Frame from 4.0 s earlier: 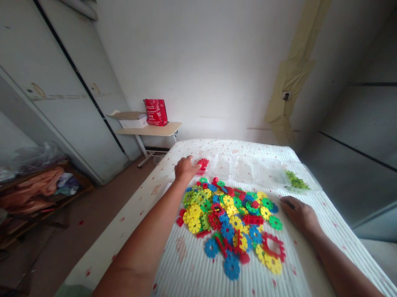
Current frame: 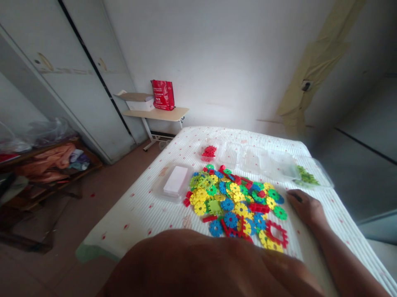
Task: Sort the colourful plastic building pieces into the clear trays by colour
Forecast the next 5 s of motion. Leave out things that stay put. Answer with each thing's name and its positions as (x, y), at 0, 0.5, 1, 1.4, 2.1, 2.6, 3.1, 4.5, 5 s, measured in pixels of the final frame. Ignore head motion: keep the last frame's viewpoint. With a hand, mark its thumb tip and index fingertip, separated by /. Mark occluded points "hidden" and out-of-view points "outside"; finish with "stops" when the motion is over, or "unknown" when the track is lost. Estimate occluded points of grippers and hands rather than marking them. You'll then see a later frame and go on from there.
bunch of lime green pieces: (213, 207) (213, 207) (213, 207) (213, 207) (212, 208) (213, 207) (204, 184) (195, 184) (240, 185)
right hand: (289, 197)/(287, 195) (289, 197)/(287, 196) (289, 197)/(287, 195) (289, 197)/(287, 195) (213, 215)/(208, 209) (217, 218)/(208, 205) (204, 187)/(208, 178) (194, 191)/(193, 175) (242, 191)/(239, 172)

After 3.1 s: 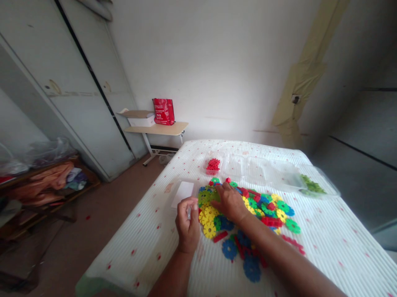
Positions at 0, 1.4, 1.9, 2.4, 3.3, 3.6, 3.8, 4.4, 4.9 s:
bunch of lime green pieces: (212, 198) (203, 199) (250, 197) (309, 169) (306, 177) stops
left hand: (194, 206)/(193, 202) (187, 202)/(183, 195) (196, 205)/(191, 198) (199, 204)/(194, 197) (201, 206)/(199, 200) (206, 209)/(207, 204) (205, 209)/(207, 206) (203, 209)/(208, 206) (198, 219)/(206, 216)
right hand: (213, 202)/(216, 191) (203, 207)/(201, 190) (253, 205)/(247, 184) (311, 175)/(307, 162) (317, 177)/(311, 175) (308, 209)/(299, 207) (302, 213)/(295, 211) (300, 211)/(293, 209) (298, 210)/(293, 208)

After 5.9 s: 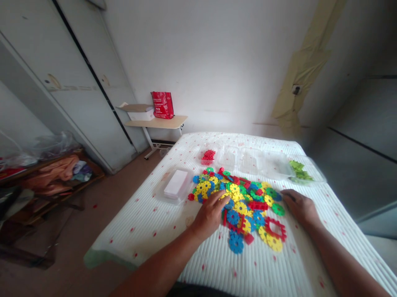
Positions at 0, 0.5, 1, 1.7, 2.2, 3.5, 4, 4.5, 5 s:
red toothed flat piece: (258, 205) (258, 205) (258, 205) (258, 205) (258, 205) (262, 198) (232, 169) (208, 153) (214, 154)
left hand: (218, 207)/(230, 199) (242, 265)/(243, 216) (229, 210)/(234, 199) (226, 203)/(231, 200) (251, 206)/(258, 204) (261, 212)/(263, 208) (232, 173)/(230, 173) (209, 152)/(206, 151) (212, 149)/(214, 149)

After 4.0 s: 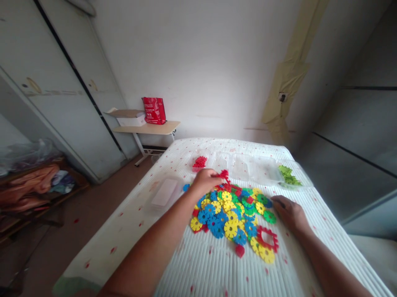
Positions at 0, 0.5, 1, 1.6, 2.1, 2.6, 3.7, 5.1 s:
red square frame piece: (268, 238) (268, 238) (268, 238) (271, 242) (262, 206) (258, 202) hidden hidden
red toothed flat piece: (222, 177) (199, 160) (204, 162) hidden hidden hidden hidden hidden
left hand: (222, 181)/(220, 182) (200, 159)/(197, 158) (202, 156)/(204, 156) (268, 248)/(270, 242) (261, 212)/(264, 194) (251, 203)/(252, 203) (200, 155)/(196, 150) (241, 247)/(240, 218)

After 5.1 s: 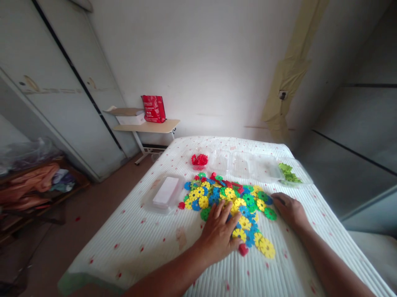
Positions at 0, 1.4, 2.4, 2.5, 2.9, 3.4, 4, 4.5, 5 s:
bunch of lime green lattice pieces: hidden hidden (211, 194) (211, 194) (207, 190) (213, 197) (213, 205) stops
left hand: (242, 243)/(241, 215) (211, 216)/(218, 214) (203, 213)/(208, 212) stops
right hand: (274, 199)/(271, 199) (272, 198)/(268, 199) (220, 197)/(221, 200) (214, 195)/(214, 191) (208, 195)/(205, 182) (224, 197)/(218, 192) unknown

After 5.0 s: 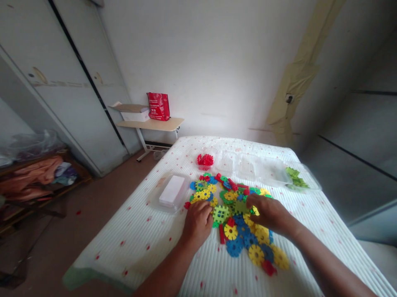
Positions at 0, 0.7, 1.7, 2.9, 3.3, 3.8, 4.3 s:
bunch of lime green lattice pieces: (239, 207) (236, 206) (226, 207) (228, 206) (223, 204) (232, 203) (233, 200)
lime green square lattice piece: (221, 214) (219, 214) (217, 214) (216, 211) (216, 209) (227, 209) (227, 209)
left hand: (208, 213)/(214, 215) (208, 222)/(216, 202) (211, 221)/(214, 207) (210, 216)/(212, 211) (208, 215)/(209, 217) (213, 220)/(220, 211) (214, 221)/(225, 212)
right hand: (255, 215)/(248, 210) (244, 218)/(232, 201) (232, 221)/(226, 203) (234, 213)/(228, 200) (231, 214)/(226, 202) (244, 210)/(235, 199) (244, 209)/(234, 194)

